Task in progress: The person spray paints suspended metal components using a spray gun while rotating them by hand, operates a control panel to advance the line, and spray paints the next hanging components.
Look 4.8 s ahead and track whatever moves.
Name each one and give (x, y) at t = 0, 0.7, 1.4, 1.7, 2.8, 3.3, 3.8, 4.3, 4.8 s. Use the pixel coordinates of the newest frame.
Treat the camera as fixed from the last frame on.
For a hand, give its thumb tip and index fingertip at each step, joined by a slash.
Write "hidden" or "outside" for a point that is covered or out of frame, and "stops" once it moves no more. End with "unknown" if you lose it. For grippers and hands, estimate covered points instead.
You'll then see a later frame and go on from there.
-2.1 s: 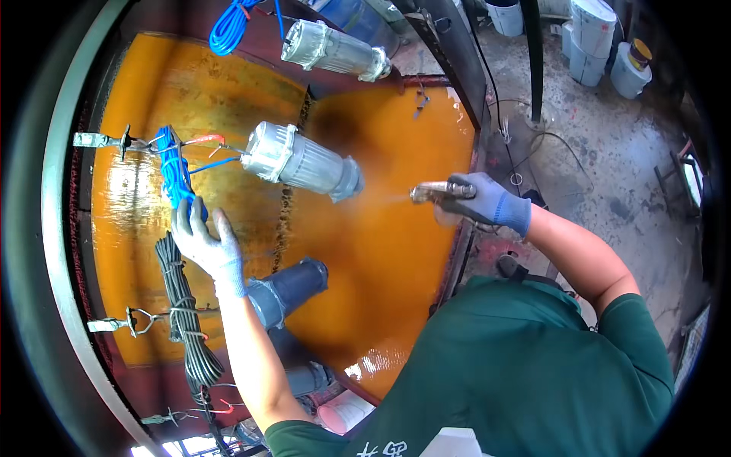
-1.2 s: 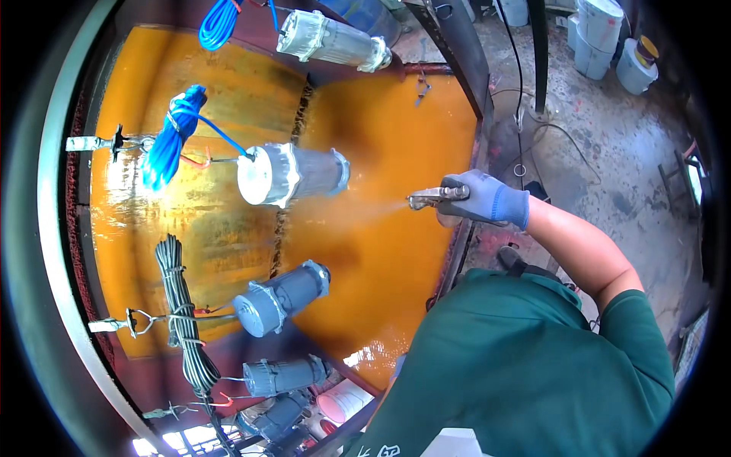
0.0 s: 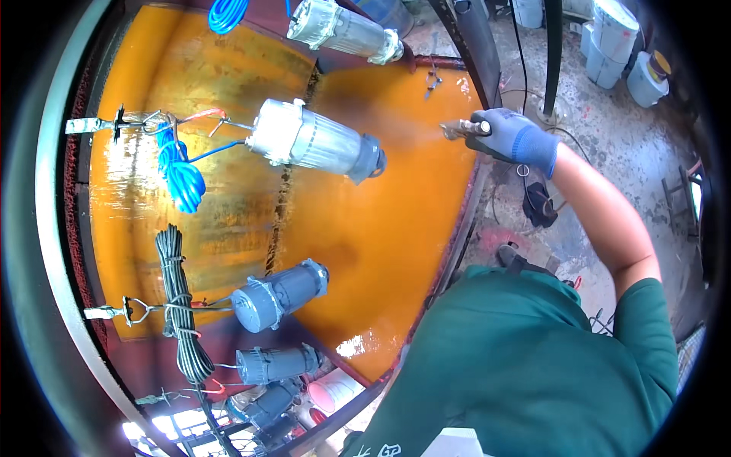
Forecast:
metal spray gun: (464, 129) (441, 165) (464, 191) (476, 208) (462, 202) (467, 155) (455, 160) (462, 188) (467, 152)
left hand: (426, 337)/(425, 336) (426, 337)/(425, 336) (408, 311)/(405, 304) (270, 268)/(256, 261) (168, 187)/(154, 178) (155, 181)/(154, 182) (162, 175)/(152, 168) (213, 107)/(195, 95) (204, 148)/(188, 131)
right hand: (470, 143)/(479, 134) (439, 189)/(443, 179) (470, 208)/(471, 198) (485, 227)/(484, 213) (469, 214)/(475, 204) (471, 179)/(474, 174) (455, 189)/(461, 175) (471, 203)/(472, 197) (467, 168)/(470, 169)

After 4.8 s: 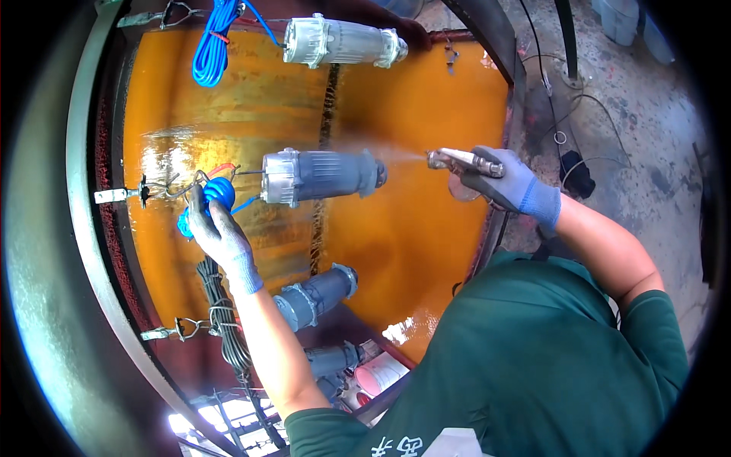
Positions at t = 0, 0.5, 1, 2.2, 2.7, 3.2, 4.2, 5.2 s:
metal spray gun: (463, 162) (459, 181) (440, 185) (462, 170) (460, 148) (446, 144) (472, 166) (467, 155)
metal pump with coiled blue cable: (321, 176) (322, 166) (320, 166) (316, 163) (316, 170) (313, 169) (312, 175) (305, 186)
left hand: (211, 202)/(195, 188) (213, 230)/(197, 219) (213, 237)/(200, 231) (204, 232)/(203, 235) (201, 233)/(200, 239) (202, 228)/(200, 238) (197, 228)/(192, 219) (210, 208)/(205, 204)
right hand: (462, 181)/(468, 179) (461, 202)/(465, 194) (443, 205)/(445, 192) (463, 187)/(464, 181) (459, 166)/(462, 163) (445, 161)/(449, 160) (481, 176)/(481, 166) (470, 172)/(473, 165)

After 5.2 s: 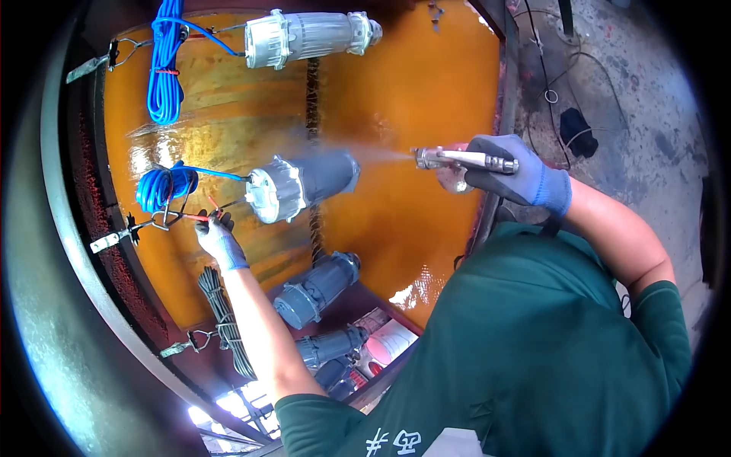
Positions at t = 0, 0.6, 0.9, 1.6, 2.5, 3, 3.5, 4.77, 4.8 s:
metal spray gun: (461, 160) (446, 158) (441, 152) (437, 163) (435, 149) (423, 133) (423, 116) (282, 90) (276, 89)
metal pump with coiled blue cable: (302, 185) (298, 175) (295, 176) (289, 174) (278, 170) (267, 158) (263, 159) (169, 214) (183, 213)
left hand: (213, 215)/(207, 211) (208, 212)/(205, 210) (206, 216)/(204, 213) (199, 219)/(197, 216) (131, 273)/(123, 258) (148, 284)/(140, 275) (163, 293)/(158, 291) (141, 207)/(126, 196) (144, 183)/(128, 173)
right hand: (465, 180)/(469, 170) (451, 179)/(455, 163) (446, 169)/(452, 161) (446, 178)/(449, 168) (443, 165)/(443, 151) (433, 140)/(434, 126) (432, 124)/(435, 111) (308, 125)/(315, 105) (293, 117)/(301, 97)

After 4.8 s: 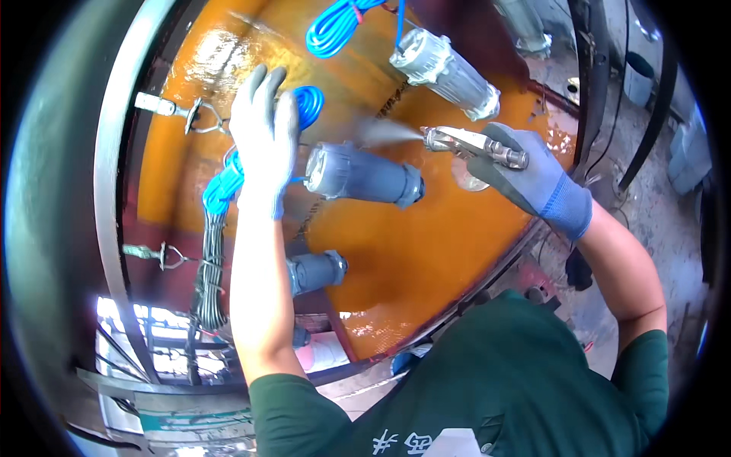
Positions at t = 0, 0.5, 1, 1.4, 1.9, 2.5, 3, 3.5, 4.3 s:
metal spray gun: (472, 145) (446, 174) (458, 129) (471, 138) (469, 131) (461, 107) (431, 106) (405, 124) (459, 132)
metal pump with coiled blue cable: (361, 176) (334, 198) (331, 191) (338, 183) (327, 199) (320, 206) stops
left hand: (289, 98)/(278, 74) (284, 142)/(287, 128) (256, 195)/(250, 182) (253, 195)/(245, 186) (242, 191)/(235, 180) (420, 325)/(425, 323) (442, 378)/(444, 378) (450, 367)/(452, 368) (379, 288)/(380, 281)
right hand: (470, 176)/(480, 166) (454, 191)/(461, 178) (462, 152)/(471, 143) (479, 154)/(484, 139) (476, 153)/(475, 142) (475, 128)/(475, 117) (450, 122)/(452, 109) (422, 143)/(419, 126) (469, 151)/(471, 145)

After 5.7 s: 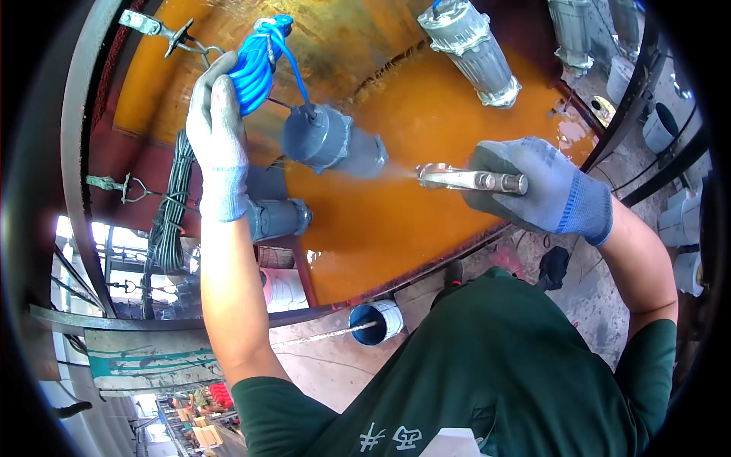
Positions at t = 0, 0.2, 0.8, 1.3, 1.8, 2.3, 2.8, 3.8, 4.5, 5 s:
metal spray gun: (469, 179) (482, 126) (424, 34) (368, 65) (420, 52) (447, 42) (438, 76) (346, 19) (437, 62) (455, 83)
metal pump with coiled blue cable: (332, 141) (337, 132) (331, 122) (314, 129) (325, 126) (317, 117) (310, 125) (335, 130) (325, 133) (332, 130)
left hand: (222, 74)/(230, 53) (207, 92)/(218, 72) (195, 134)/(199, 115) (179, 151)/(181, 133) (182, 134)/(173, 125) (220, 107)/(213, 76) (223, 149)/(221, 126) (205, 146)/(205, 137) (216, 153)/(208, 146) (207, 146)/(203, 142)
right hand: (477, 200)/(485, 179) (482, 158)/(494, 144) (440, 66)/(432, 57) (378, 84)/(393, 75) (429, 74)/(426, 66) (460, 60)/(450, 56) (453, 100)/(437, 92) (350, 43)/(356, 38) (441, 86)/(436, 75) (462, 106)/(454, 96)

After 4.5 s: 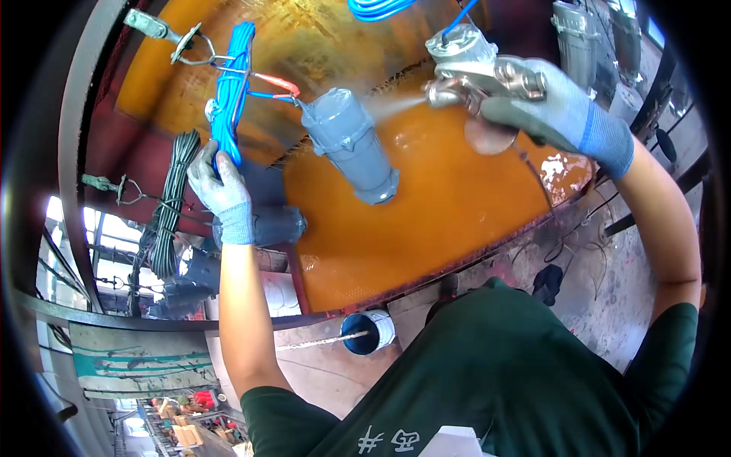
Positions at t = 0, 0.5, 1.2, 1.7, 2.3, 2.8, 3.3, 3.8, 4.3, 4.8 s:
metal spray gun: (482, 87) (498, 112) (439, 130) (456, 172) (513, 181) (511, 237) (492, 251) (502, 253) (497, 245) (581, 295)
metal pump with coiled blue cable: (349, 145) (353, 142) (335, 159) (335, 159) (335, 159) (346, 163) (333, 157) (334, 162) (324, 172) (332, 166)
left hand: (223, 153)/(214, 145) (213, 145)/(208, 139) (258, 218)/(268, 210) (396, 342)/(399, 346) (371, 316)/(370, 314) (141, 198)/(153, 173) (175, 184)/(166, 176) (215, 139)/(195, 124) (283, 108)/(261, 68) (415, 327)/(417, 327)
right hand: (486, 114)/(477, 99) (504, 138)/(494, 124) (470, 155)/(456, 115) (468, 194)/(473, 174) (510, 204)/(511, 191) (514, 258)/(514, 244) (501, 262)/(503, 256) (509, 268)/(513, 252) (504, 256)/(505, 246) (574, 301)/(575, 297)

